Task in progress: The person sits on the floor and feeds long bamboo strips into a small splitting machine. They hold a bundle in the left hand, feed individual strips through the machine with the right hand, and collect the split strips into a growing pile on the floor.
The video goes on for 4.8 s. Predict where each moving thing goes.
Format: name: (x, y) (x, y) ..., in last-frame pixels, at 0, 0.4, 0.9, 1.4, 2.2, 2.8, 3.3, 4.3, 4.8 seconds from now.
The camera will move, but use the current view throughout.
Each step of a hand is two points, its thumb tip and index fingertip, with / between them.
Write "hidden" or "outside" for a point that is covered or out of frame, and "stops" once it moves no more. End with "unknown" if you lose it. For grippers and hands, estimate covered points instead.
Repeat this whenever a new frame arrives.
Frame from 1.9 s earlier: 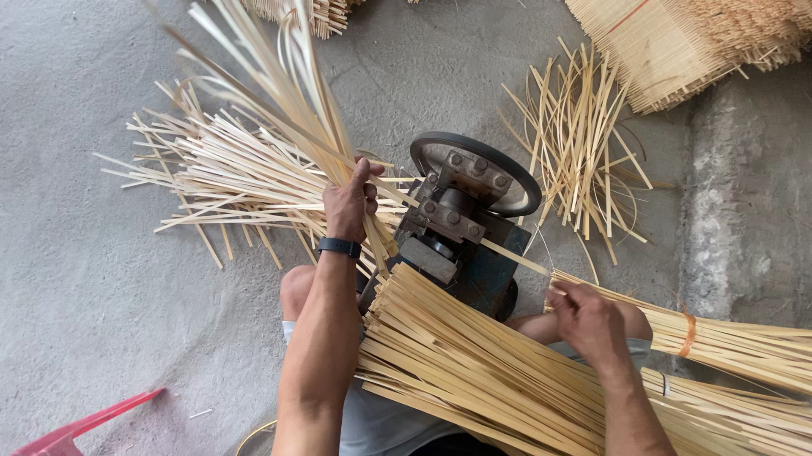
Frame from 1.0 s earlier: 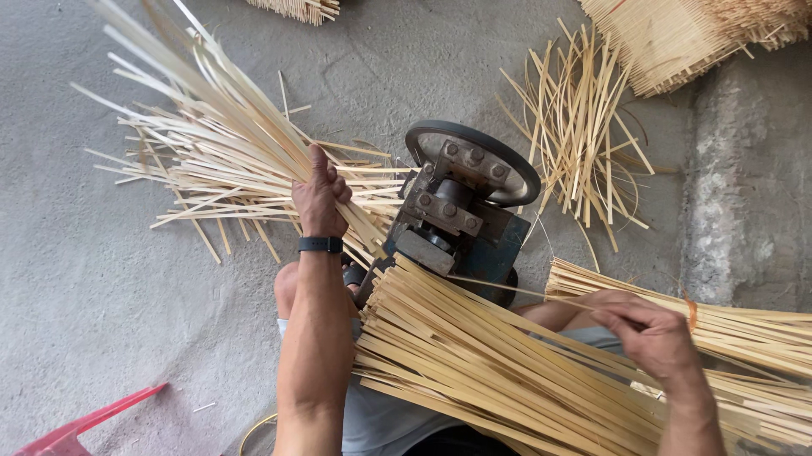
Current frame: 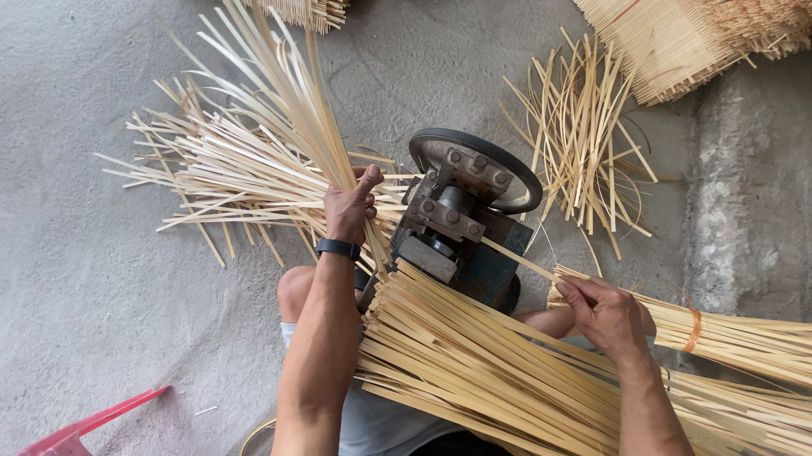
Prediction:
bunch of split bamboo strips: (308, 120) (307, 123) (301, 122) (309, 121) (309, 122) (304, 120) (329, 119) stops
bamboo strip: hidden (559, 332) (628, 300) (541, 269) hidden hidden hidden hidden hidden
bamboo strip: hidden hidden hidden hidden (561, 337) (610, 298) (526, 258) hidden hidden
bamboo strip: hidden hidden hidden hidden hidden hidden hidden (546, 271) (276, 115)
right hand: (560, 286)/(564, 274) (538, 333)/(537, 329) (625, 308)/(628, 295) (563, 285)/(567, 273) (545, 337)/(540, 334) (603, 303)/(609, 295) (555, 309)/(559, 290) (571, 290)/(574, 285) (520, 343)/(522, 341)

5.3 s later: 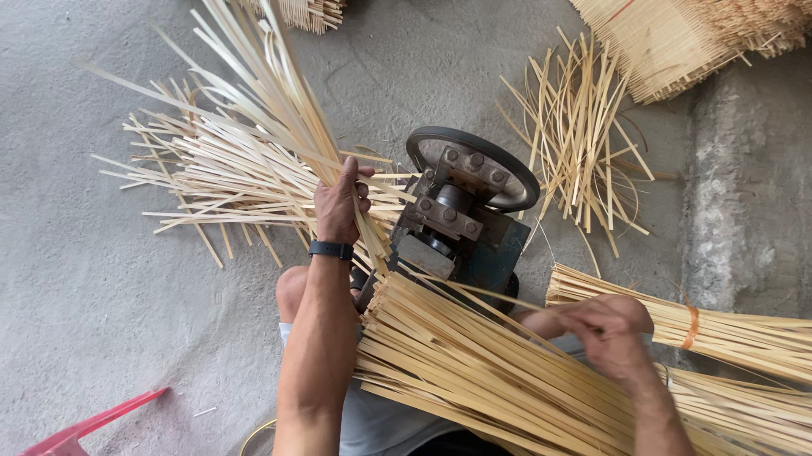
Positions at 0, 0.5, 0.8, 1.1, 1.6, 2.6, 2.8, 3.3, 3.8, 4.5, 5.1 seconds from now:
bunch of split bamboo strips: (296, 118) (288, 116) (298, 113) (301, 117) (305, 115) (315, 118) (315, 115) (320, 113) (311, 113) (311, 115) (301, 114)
bamboo strip: (577, 320) (600, 294) (544, 268) (487, 233) hidden hidden hidden hidden hidden hidden hidden
bamboo strip: hidden hidden hidden (556, 326) (591, 285) hidden hidden hidden hidden hidden hidden
bamboo strip: hidden hidden hidden hidden hidden (594, 311) (623, 292) (530, 262) (263, 117) hidden hidden
bamboo strip: hidden hidden hidden hidden hidden hidden hidden hidden (580, 324) (523, 258) (261, 124)
left hand: (349, 160)/(355, 165) (344, 156)/(346, 168) (358, 159)/(358, 168) (359, 160)/(360, 167) (372, 167)/(360, 163) (375, 167)/(367, 164) (379, 168)/(367, 163) (375, 163)/(376, 167) (363, 159)/(371, 170) (367, 161)/(370, 168) (353, 158)/(360, 164)
right hand: (559, 326)/(554, 320) (577, 294)/(585, 289) (523, 300)/(532, 281) (532, 324)/(528, 319) (574, 284)/(578, 285) (587, 319)/(583, 315) (616, 299)/(617, 293) (547, 283)/(553, 269) (568, 329)/(562, 321) (545, 283)/(552, 267) (581, 332)/(573, 322)

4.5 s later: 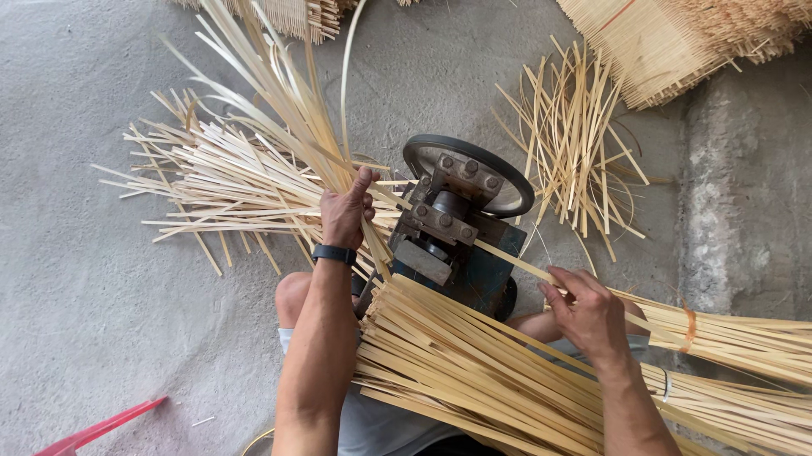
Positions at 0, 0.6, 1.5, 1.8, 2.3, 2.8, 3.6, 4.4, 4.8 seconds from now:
bamboo strip: (520, 263) (259, 134) hidden hidden hidden hidden hidden hidden hidden
bamboo strip: hidden (590, 326) (515, 257) hidden hidden hidden hidden hidden hidden
bamboo strip: hidden (565, 363) (561, 343) (586, 333) (560, 281) (490, 238) hidden hidden hidden
bamboo strip: hidden hidden hidden hidden hidden hidden (585, 329) (527, 266) (263, 127)
left hand: (364, 169)/(367, 175) (351, 165)/(357, 171) (359, 169)/(351, 163) (375, 169)/(360, 160) (373, 174)/(360, 168) (379, 173)/(365, 169) (375, 175)/(361, 170) (374, 171)/(375, 177) (363, 168)/(365, 169)
right hand: (542, 288)/(549, 272) (579, 336)/(571, 327) (534, 315)/(546, 294) (563, 335)/(560, 325) (540, 287)/(541, 272) (507, 359)/(508, 349) (569, 325)/(563, 330) (554, 285)/(558, 282) (563, 323)/(562, 324)

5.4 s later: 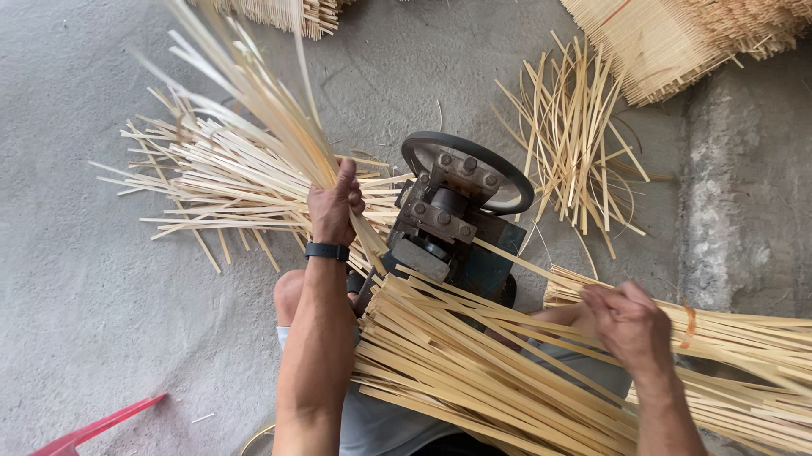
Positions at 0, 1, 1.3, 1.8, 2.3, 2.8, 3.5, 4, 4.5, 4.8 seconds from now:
bunch of split bamboo strips: (287, 120) (297, 116) (255, 134) (292, 125) (305, 124) stops
bamboo strip: hidden (561, 333) (623, 309) (544, 274) hidden hidden hidden hidden hidden hidden
bamboo strip: hidden hidden hidden hidden (565, 328) (616, 293) (486, 244) hidden hidden hidden
bamboo strip: hidden hidden hidden hidden hidden hidden (556, 323) (618, 298) (540, 260) hidden
bamboo strip: hidden hidden hidden hidden hidden hidden hidden hidden (545, 340) (570, 329)
left hand: (347, 161)/(346, 168) (357, 177)/(347, 167) (336, 167)/(324, 166) (360, 169)/(349, 171) (364, 168)/(360, 172) (360, 170)/(361, 169) (369, 173)/(356, 167) (368, 172)/(354, 166) (373, 173)/(358, 167) (360, 167)/(358, 165)
right hand: (582, 296)/(588, 290) (548, 335)/(548, 335) (626, 319)/(624, 313) (544, 298)/(550, 282) (543, 324)/(542, 320) (612, 302)/(613, 293) (534, 323)/(537, 316) (620, 307)/(630, 303) (511, 323)/(513, 310) (556, 332)/(550, 325)

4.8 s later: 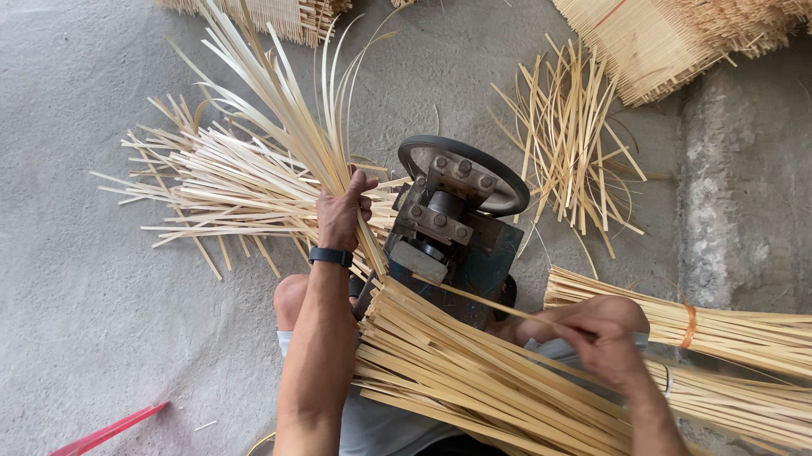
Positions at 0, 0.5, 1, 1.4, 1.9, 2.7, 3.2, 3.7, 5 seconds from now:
bamboo strip: (571, 329) (610, 292) (551, 275) (493, 241) hidden hidden hidden hidden hidden
bamboo strip: hidden hidden hidden (546, 354) (634, 297) (493, 243) hidden hidden hidden
bamboo strip: hidden hidden hidden hidden hidden hidden (555, 327) (556, 326) (578, 293)
right hand: (556, 333)/(551, 326) (617, 299)/(620, 289) (556, 294)/(558, 278) (532, 353)/(537, 341) (635, 312)/(643, 300) (508, 360)/(508, 351) (528, 330)/(532, 313) (535, 332)/(540, 325) (565, 296)/(573, 283)

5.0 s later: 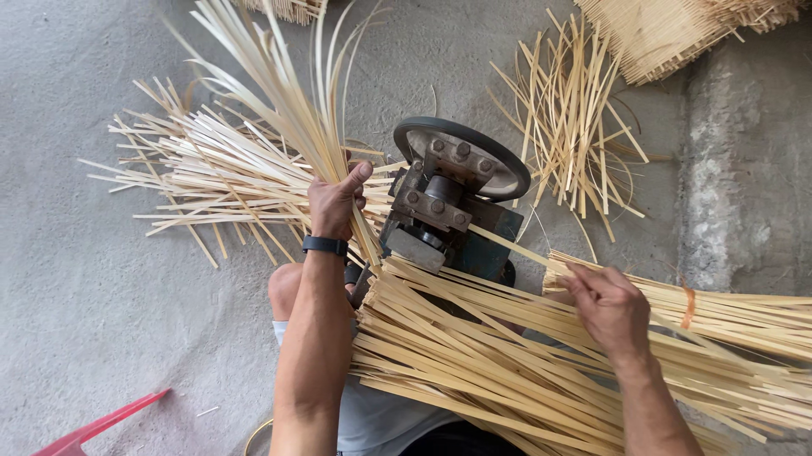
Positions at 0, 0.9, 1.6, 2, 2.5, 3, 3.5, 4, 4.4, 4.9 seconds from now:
bunch of split bamboo strips: (303, 118) (282, 120) (275, 125) (284, 122) (293, 120) stops
bamboo strip: (577, 277) (249, 116) hidden hidden hidden hidden hidden hidden hidden hidden
bamboo strip: hidden (586, 296) (535, 255) hidden hidden hidden hidden hidden hidden hidden
bamboo strip: hidden hidden hidden (580, 303) (561, 268) (482, 224) hidden hidden hidden hidden
bamboo strip: hidden hidden hidden hidden hidden (532, 338) (608, 297) (535, 256) hidden hidden
bamboo strip: hidden hidden hidden hidden hidden hidden hidden hidden (581, 323) (534, 253)
left hand: (366, 165)/(354, 158) (336, 151)/(341, 153) (347, 156)/(335, 159) (353, 157)/(342, 159) (364, 162)/(350, 161) (367, 162)/(354, 162) (366, 163)/(353, 162) (365, 164)/(356, 162) (360, 158)/(356, 162) (365, 163)/(353, 158)
right hand: (564, 281)/(573, 268) (579, 308)/(578, 303) (509, 292)/(511, 281) (562, 302)/(563, 298) (545, 265)/(549, 257) (505, 334)/(510, 322) (610, 293)/(606, 293) (503, 298)/(511, 284) (541, 309)/(536, 310) (513, 249)/(515, 247)

